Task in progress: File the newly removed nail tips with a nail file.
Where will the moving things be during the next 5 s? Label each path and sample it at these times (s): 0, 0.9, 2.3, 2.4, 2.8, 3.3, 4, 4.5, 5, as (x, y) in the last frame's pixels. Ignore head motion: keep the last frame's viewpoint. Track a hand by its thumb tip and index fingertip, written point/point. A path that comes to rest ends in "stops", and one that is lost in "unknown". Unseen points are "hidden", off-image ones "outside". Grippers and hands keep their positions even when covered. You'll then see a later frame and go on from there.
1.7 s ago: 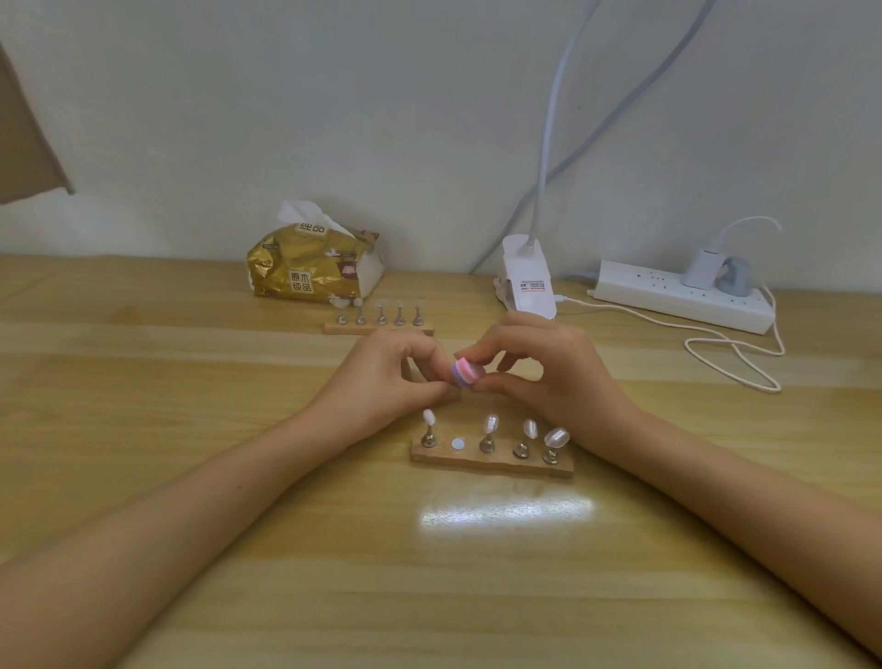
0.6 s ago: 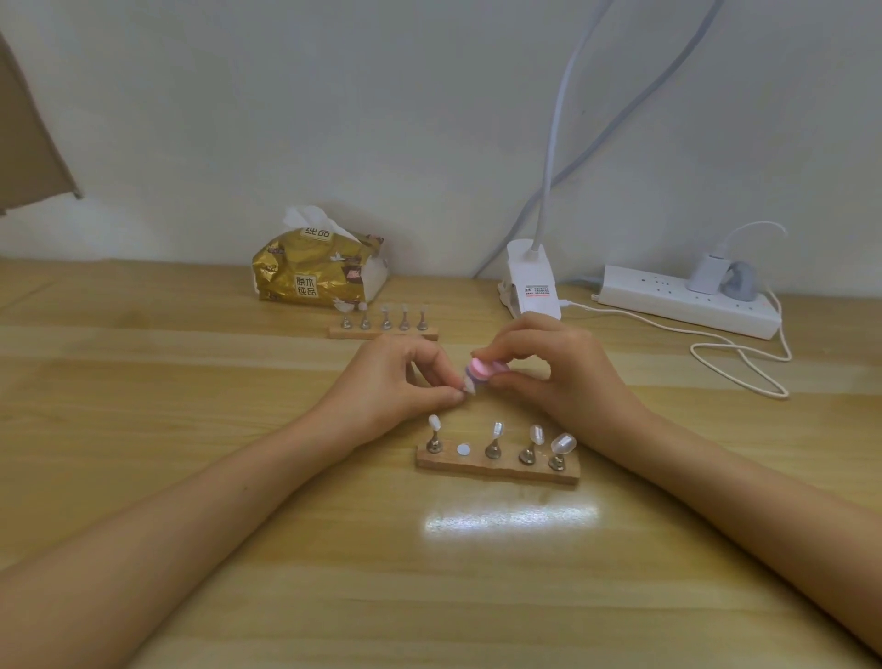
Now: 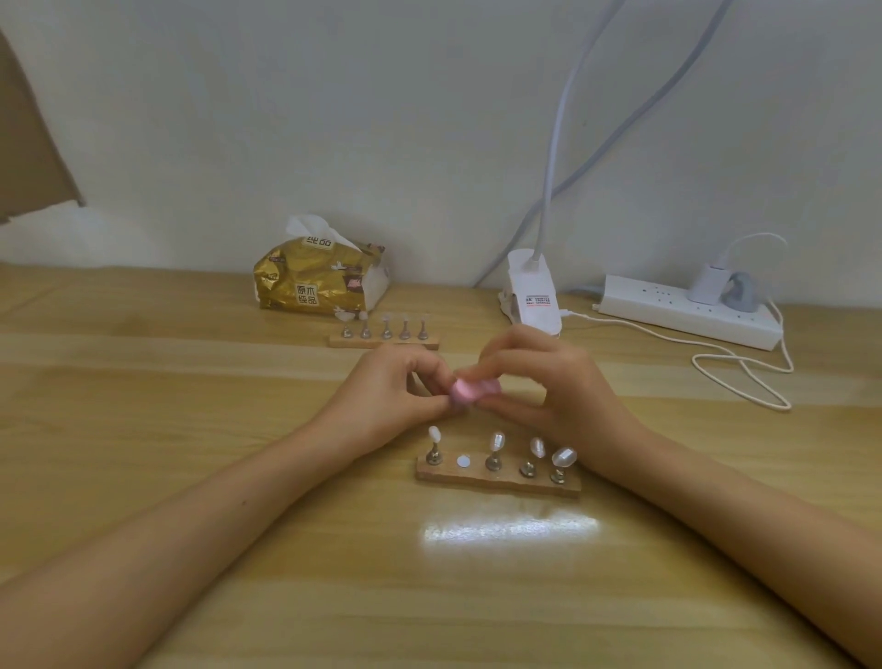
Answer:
pink and purple nail buffer: (471, 392) (469, 400) (485, 379) (472, 405) (479, 386) (469, 400) (475, 391) (488, 369) (484, 373)
right hand: (476, 396)/(470, 379) (473, 401)/(469, 383) (486, 387)/(484, 373) (478, 406)/(476, 393) (480, 396)/(483, 386) (478, 400)/(481, 391) (477, 397)/(480, 392) (489, 379)/(485, 364) (484, 382)/(482, 365)

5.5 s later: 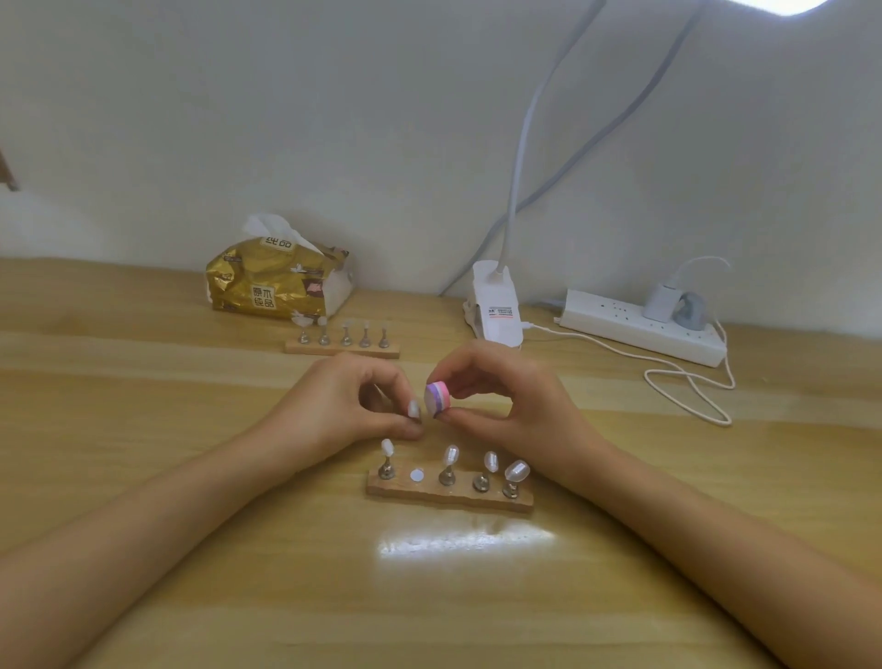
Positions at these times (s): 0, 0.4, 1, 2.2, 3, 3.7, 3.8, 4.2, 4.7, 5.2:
pink and purple nail buffer: (437, 399) (439, 395) (422, 380) (429, 387) (429, 392) (428, 384) (427, 388) (432, 382) (443, 373) (442, 386)
left hand: (424, 437)/(417, 420) (413, 428)/(412, 414) (417, 427)/(413, 417) (417, 423)/(413, 417) (417, 423)/(413, 416) (418, 424)/(414, 417) (416, 424)/(412, 417) (416, 425)/(414, 418) (430, 432)/(416, 421) (442, 430)/(459, 384)
right hand: (440, 408)/(437, 389) (441, 407)/(437, 388) (427, 398)/(427, 375) (427, 404)/(437, 386) (427, 410)/(436, 391) (430, 404)/(433, 382) (430, 405)/(433, 383) (434, 405)/(436, 384) (443, 391)/(445, 370) (445, 389)/(446, 374)

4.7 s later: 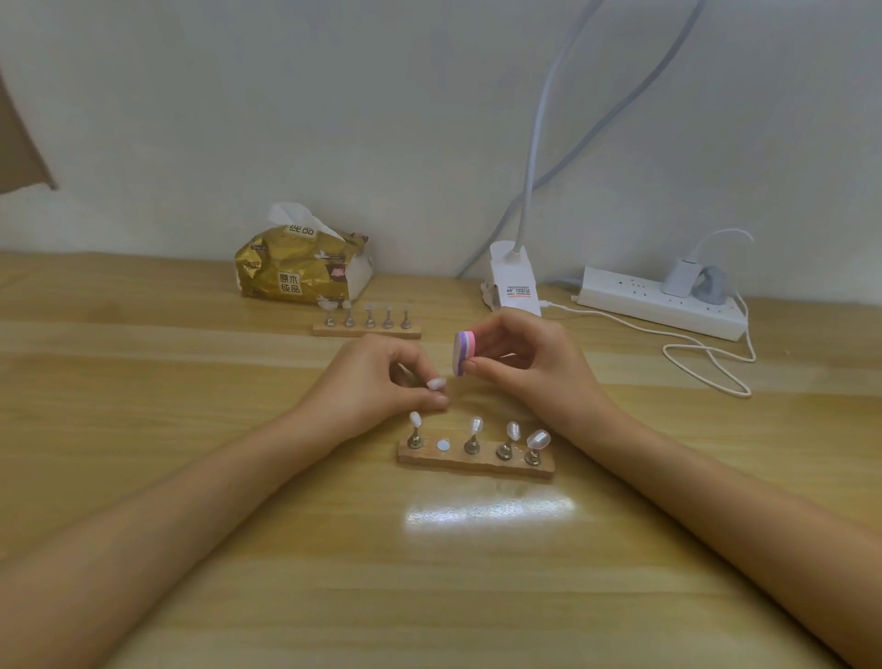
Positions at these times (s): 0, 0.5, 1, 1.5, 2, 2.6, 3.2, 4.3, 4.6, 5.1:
pink and purple nail buffer: (464, 350) (464, 362) (468, 352) (467, 355) (466, 354) (451, 360) (439, 366) stops
nail tip on metal stand: (437, 388) (452, 383) (446, 429) (435, 436) stops
nail tip on metal stand: (474, 436) (474, 436) (474, 436) (474, 436) (470, 445) (432, 387) stops
left hand: (453, 406)/(440, 395) (466, 402)/(481, 358) (452, 452)/(454, 424) (444, 457)/(437, 444) (474, 451)/(471, 448) (431, 399)/(429, 395) stops
right hand: (465, 367)/(466, 347) (467, 365)/(468, 350) (469, 368)/(470, 349) (467, 370)/(469, 351) (468, 368)/(468, 350) (454, 376)/(452, 355) (446, 379)/(445, 361) stops

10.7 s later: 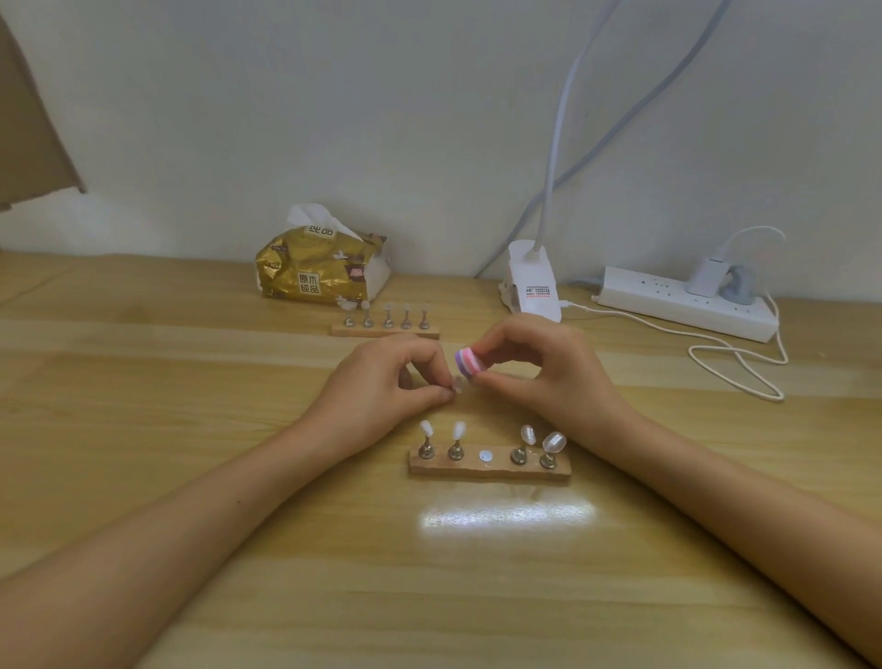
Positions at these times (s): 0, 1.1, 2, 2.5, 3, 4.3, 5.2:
pink and purple nail buffer: (470, 361) (457, 382) (465, 378) (464, 371) (461, 378) (469, 371) (471, 371)

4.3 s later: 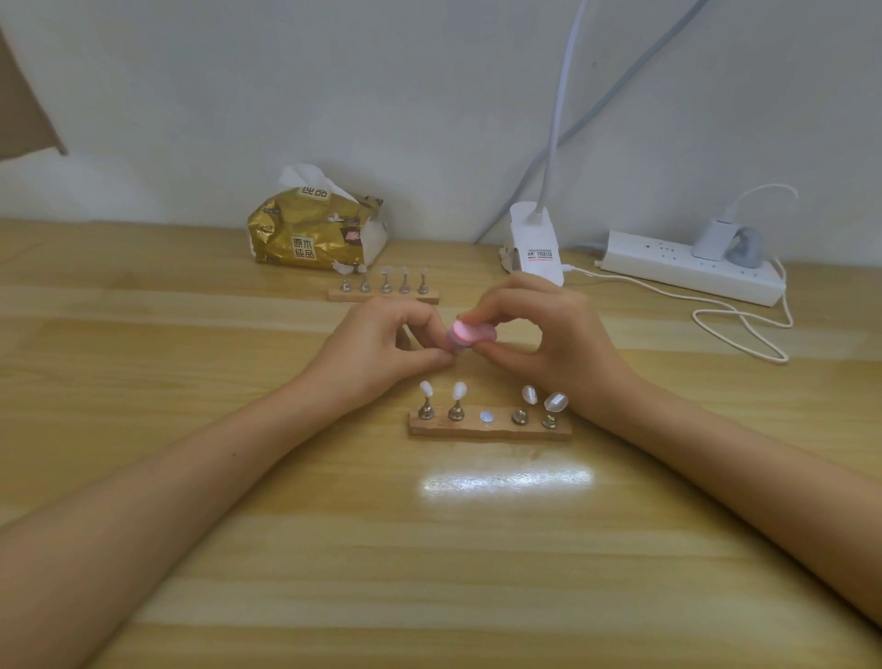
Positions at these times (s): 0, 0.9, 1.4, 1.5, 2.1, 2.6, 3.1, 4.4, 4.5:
pink and purple nail buffer: (470, 334) (472, 335) (462, 354) (480, 330) (461, 357) (463, 351) (469, 340) (465, 341) (469, 333)

